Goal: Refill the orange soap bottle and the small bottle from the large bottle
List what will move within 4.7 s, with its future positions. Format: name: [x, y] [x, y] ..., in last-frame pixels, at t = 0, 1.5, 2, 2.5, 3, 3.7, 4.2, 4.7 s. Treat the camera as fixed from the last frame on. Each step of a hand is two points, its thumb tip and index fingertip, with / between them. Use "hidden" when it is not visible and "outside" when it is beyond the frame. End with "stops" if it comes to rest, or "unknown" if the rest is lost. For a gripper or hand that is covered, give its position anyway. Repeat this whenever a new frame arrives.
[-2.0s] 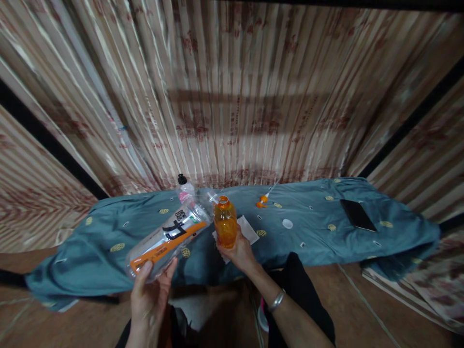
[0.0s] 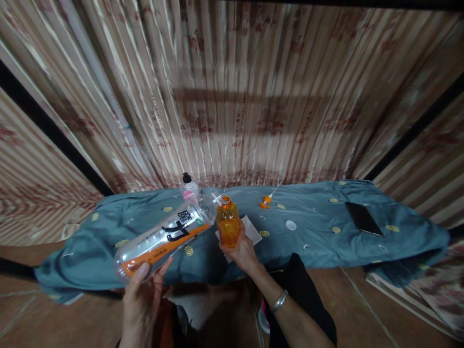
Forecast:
large clear bottle with orange and silver label: [167, 240] [160, 245] [159, 246] [161, 245] [161, 245] stops
left hand: [153, 257]/[145, 247] [147, 258]/[130, 241] [148, 262]/[131, 244] [150, 260]/[134, 244] [151, 260]/[129, 243] unknown
right hand: [222, 245]/[236, 218] [223, 244]/[228, 224] stops

